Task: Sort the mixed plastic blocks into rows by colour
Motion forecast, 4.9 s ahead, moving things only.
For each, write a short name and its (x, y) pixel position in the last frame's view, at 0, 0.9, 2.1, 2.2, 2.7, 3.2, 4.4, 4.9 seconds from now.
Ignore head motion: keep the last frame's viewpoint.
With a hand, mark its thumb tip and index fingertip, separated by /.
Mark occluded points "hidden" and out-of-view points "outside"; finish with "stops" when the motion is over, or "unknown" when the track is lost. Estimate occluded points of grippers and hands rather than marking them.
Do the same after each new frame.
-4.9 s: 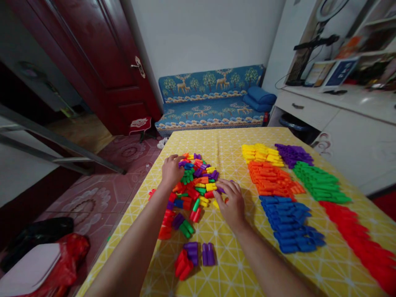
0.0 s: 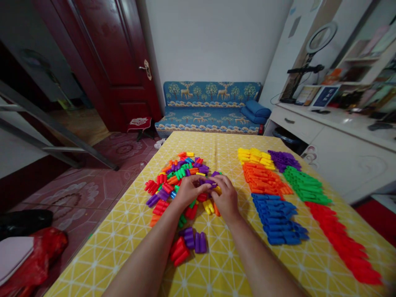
purple plastic block: (210, 183) (309, 156) hidden hidden hidden hidden hidden hidden
left hand: (211, 185)/(209, 181) (207, 181)/(208, 180) (202, 181)/(207, 175) (202, 182)/(206, 172) (207, 181)/(207, 171) (208, 181)/(212, 181) (207, 182)/(208, 181) (206, 181)/(208, 181)
right hand: (213, 188)/(208, 178) (300, 158)/(307, 155) (267, 158)/(265, 154) (239, 171)/(238, 165) (210, 187)/(206, 180) (210, 187)/(209, 185) unknown

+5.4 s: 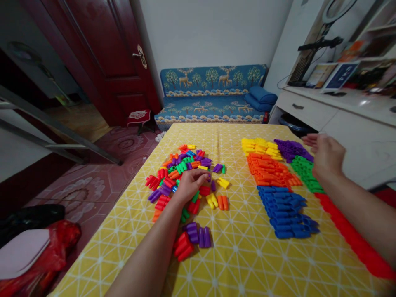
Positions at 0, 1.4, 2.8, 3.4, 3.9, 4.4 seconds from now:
green plastic block: hidden hidden (227, 178) (226, 177) (228, 183) (266, 168)
green plastic block: hidden hidden hidden (214, 175) (208, 182) (205, 176)
left hand: (208, 175)/(211, 174) (186, 167)/(196, 156) (213, 175)/(214, 167) (213, 169)/(217, 177) (224, 183)/(219, 183) (210, 176)/(211, 172)
right hand: (324, 136)/(307, 138) (219, 181)/(215, 182) (230, 178)/(224, 186) (223, 182)/(223, 170) (225, 182)/(222, 173) (268, 169)/(272, 163)

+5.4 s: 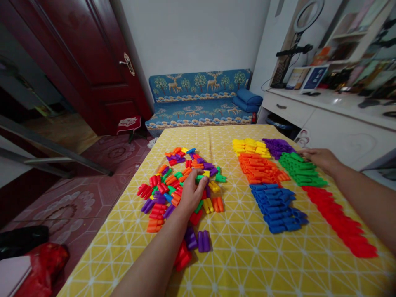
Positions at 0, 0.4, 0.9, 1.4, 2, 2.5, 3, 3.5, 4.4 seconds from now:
green plastic block: (201, 177) (202, 175) (212, 180) (213, 185) (319, 156) (296, 157) stops
pile of mixed-colour plastic blocks: (178, 191) (178, 191) (178, 191) (178, 191) (178, 191) (178, 191) (178, 191) (181, 192) (188, 193)
left hand: (206, 177)/(205, 174) (204, 180)/(205, 172) (212, 183)/(210, 175) (213, 185)/(212, 176) (206, 178)/(211, 174) (205, 177)/(211, 176) (192, 175)/(201, 174) (137, 165)/(143, 164) (183, 147)/(178, 142)
right hand: (302, 154)/(297, 153) (250, 165)/(247, 161) (215, 188)/(214, 174) (214, 192)/(208, 179) (312, 157)/(319, 156) (298, 161)/(297, 154) (210, 191)/(208, 180) (217, 181)/(215, 175) (220, 169)/(214, 169)

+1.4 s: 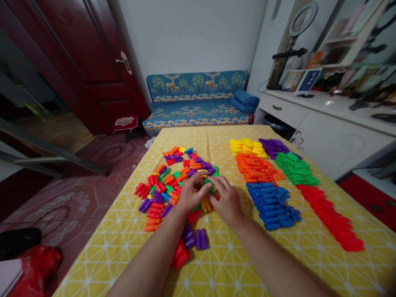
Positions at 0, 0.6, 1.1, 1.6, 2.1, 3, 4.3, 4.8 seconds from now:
green plastic block: (211, 183) (312, 155) (290, 156) stops
pile of mixed-colour plastic blocks: (174, 191) (174, 191) (174, 191) (174, 191) (179, 191) (186, 192) (188, 196) (188, 196)
left hand: (211, 184)/(209, 175) (204, 177)/(208, 173) (203, 176)/(208, 175) (190, 174)/(199, 173) (134, 164)/(140, 163) (181, 147)/(176, 142) (200, 166)/(200, 168) (194, 160)/(200, 156)
right hand: (211, 191)/(206, 177) (306, 156)/(312, 155) (292, 160)/(292, 154) (207, 190)/(206, 179) (215, 180)/(213, 174) (218, 168)/(211, 168) (221, 168)/(211, 167) (221, 168)/(210, 170)

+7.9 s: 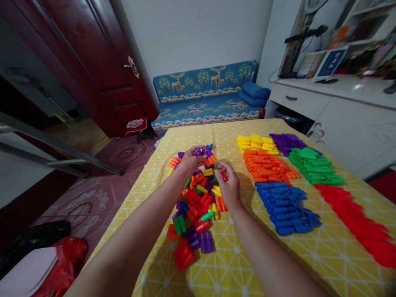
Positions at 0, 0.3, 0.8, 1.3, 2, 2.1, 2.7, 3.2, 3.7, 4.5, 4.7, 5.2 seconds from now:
purple plastic block: (201, 153) (201, 161) hidden hidden hidden hidden hidden hidden hidden hidden hidden hidden
orange plastic block: hidden hidden hidden hidden hidden hidden (207, 174) (201, 176) (197, 187) (270, 163) (276, 164) hidden
left hand: (208, 157)/(205, 148) (207, 163)/(205, 158) (195, 159)/(195, 150) (162, 178)/(161, 174) (184, 182)/(179, 166) (190, 174)/(186, 159) (202, 178)/(204, 172) (199, 177)/(195, 169) (197, 177)/(194, 173) (189, 173)/(191, 175) stops
right hand: (217, 170)/(219, 163) (218, 171)/(218, 166) (219, 171)/(218, 167) (224, 169)/(220, 167) (217, 171)/(215, 168) (210, 176)/(211, 167) (206, 179)/(209, 172) (200, 185)/(202, 170) (196, 195)/(192, 176) (260, 164)/(266, 156) (271, 167)/(275, 159) (234, 187)/(232, 177)

